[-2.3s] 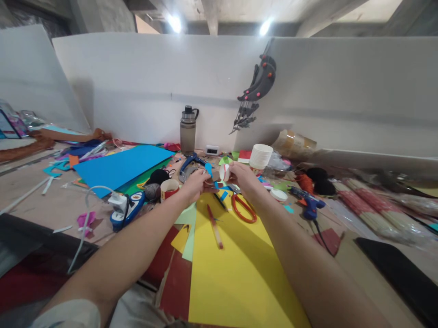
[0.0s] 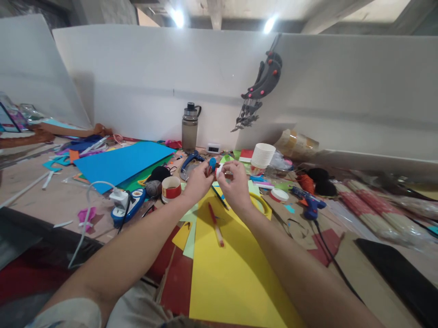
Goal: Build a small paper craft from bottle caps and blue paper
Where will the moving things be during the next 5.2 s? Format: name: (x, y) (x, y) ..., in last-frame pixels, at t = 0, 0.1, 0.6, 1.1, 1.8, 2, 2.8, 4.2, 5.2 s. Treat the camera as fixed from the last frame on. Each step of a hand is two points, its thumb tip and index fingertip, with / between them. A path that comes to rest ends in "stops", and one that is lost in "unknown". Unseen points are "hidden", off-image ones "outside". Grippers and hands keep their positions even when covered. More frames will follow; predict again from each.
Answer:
white paper cap with red trim: (220, 170) (221, 170) (224, 167) (222, 166) (223, 167) (222, 166) (222, 167) (209, 154) (207, 153)
left hand: (217, 173)/(221, 163) (221, 175)/(223, 161) (226, 173)/(222, 158) (224, 173)/(225, 156) (223, 176)/(224, 156) (223, 176)/(225, 156) (222, 178)/(224, 157) (199, 154)/(214, 153) (197, 153)/(212, 154)
right hand: (220, 172)/(220, 174) (222, 171)/(222, 172) (226, 169)/(226, 166) (224, 168)/(225, 165) (225, 171)/(225, 164) (225, 170)/(225, 164) (225, 171)/(225, 166) (229, 159)/(224, 156) (230, 159)/(226, 158)

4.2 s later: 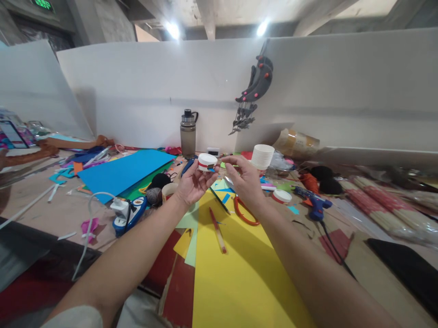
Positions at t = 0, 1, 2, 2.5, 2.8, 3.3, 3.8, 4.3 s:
white paper cap with red trim: (207, 159) (205, 159) (208, 160) (213, 164) stops
left hand: (197, 160)/(212, 158) (195, 159)/(210, 159) (199, 160)/(212, 162) (204, 163)/(214, 165) (205, 163)/(214, 167) stops
right hand: (226, 164)/(221, 161) (227, 164)/(223, 162) (227, 166)/(223, 164) (228, 166)/(224, 163) (225, 166)/(220, 159) (222, 170)/(217, 168) stops

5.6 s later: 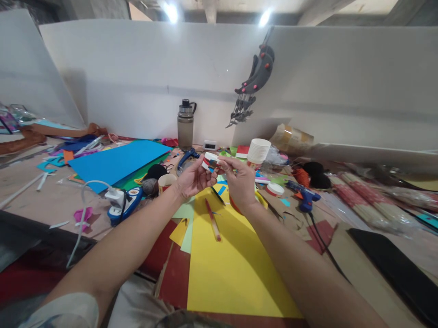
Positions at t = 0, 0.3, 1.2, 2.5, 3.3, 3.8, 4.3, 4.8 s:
left hand: (202, 156)/(214, 162) (203, 155)/(215, 161) (204, 157)/(211, 163) (206, 156)/(212, 163) (207, 159)/(216, 161) (208, 161)/(212, 165) (211, 159)/(215, 166) (216, 168)/(216, 167)
right hand: (220, 162)/(216, 158) (221, 160)/(217, 158) (217, 166)/(214, 163) (219, 165)/(214, 164) (220, 169)/(212, 168) (220, 170)/(212, 169) (220, 168)/(217, 169) (221, 167)/(217, 168)

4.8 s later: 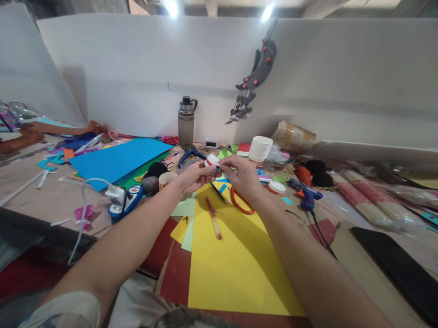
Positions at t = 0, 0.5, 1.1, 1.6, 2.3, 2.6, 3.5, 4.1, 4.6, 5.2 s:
white paper cap with red trim: (213, 159) (216, 159) (221, 159) (221, 161) (207, 155) (205, 154) (207, 150) (202, 154) stops
brown cap with blue paper strips: (211, 168) (213, 168) (213, 177) (210, 180) stops
scissors with red and yellow handles: (233, 187) (233, 187) (233, 187) (233, 187) (233, 187) (232, 185) (233, 169) (223, 189) stops
left hand: (217, 166)/(217, 165) (218, 174)/(218, 166) (219, 186)/(217, 177) (217, 180)/(211, 172) (199, 144)/(208, 155) (198, 143)/(206, 153) (199, 140)/(208, 149) (193, 144)/(205, 150) (196, 146)/(209, 152) (195, 147)/(208, 153)
right hand: (222, 165)/(218, 166) (224, 163)/(221, 163) (226, 162)/(225, 164) (228, 162)/(228, 164) (214, 193)/(218, 201) (237, 186)/(238, 193) (224, 187)/(224, 179) (220, 198)/(216, 199) (222, 196)/(228, 210) (222, 196)/(214, 197)

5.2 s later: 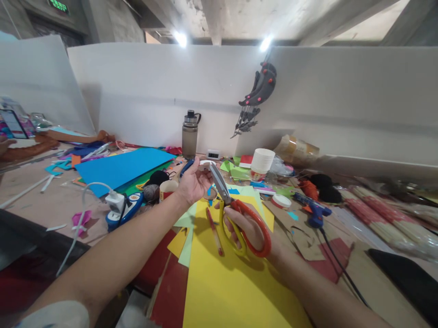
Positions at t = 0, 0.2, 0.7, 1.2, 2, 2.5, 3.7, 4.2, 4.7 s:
scissors with red and yellow handles: (226, 198) (226, 198) (226, 199) (223, 198) (225, 198) (224, 197) (235, 189) stops
left hand: (198, 156)/(210, 162) (198, 156)/(210, 162) (198, 156)/(211, 163) (198, 154)/(208, 160) (206, 157)/(209, 161) (209, 159)/(207, 164) (196, 151)/(206, 169) (207, 155)/(208, 168) (208, 156)/(208, 172)
right hand: (224, 206)/(216, 207) (224, 207)/(215, 208) (225, 209)/(217, 213) (218, 217)/(219, 211) (220, 209)/(217, 209) (220, 208)/(216, 207) (239, 203)/(238, 188) (243, 201)/(240, 187) (242, 200)/(239, 185)

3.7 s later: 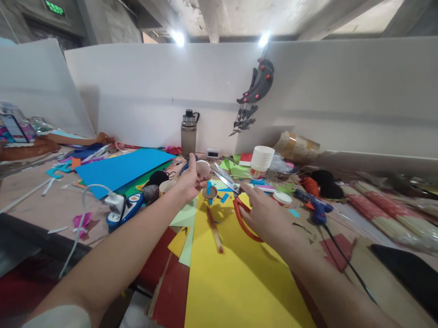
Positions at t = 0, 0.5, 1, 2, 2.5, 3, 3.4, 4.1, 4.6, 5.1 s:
white paper cap with red trim: (203, 169) (206, 170) (206, 172) (206, 173) (206, 174) (205, 173) (203, 172) (220, 185) (224, 181) (216, 186)
scissors with red and yellow handles: (235, 188) (237, 187) (236, 187) (236, 189) (236, 188) (237, 189) (239, 189) (241, 205) stops
left hand: (195, 150)/(205, 168) (205, 154)/(207, 167) (206, 155)/(208, 171) (207, 155)/(208, 170) (210, 156)/(209, 171) (209, 155)/(208, 172) (206, 154)/(208, 170) (220, 194)/(228, 169) (213, 166)/(214, 173) (204, 192)/(204, 191)
right hand: (239, 201)/(238, 186) (243, 200)/(240, 185) (242, 199)/(239, 184) (242, 200)/(240, 187) (243, 200)/(241, 187) (243, 199)/(241, 188) (244, 199)/(241, 189) (234, 196)/(230, 180) (222, 189)/(220, 173) (214, 193)/(214, 179)

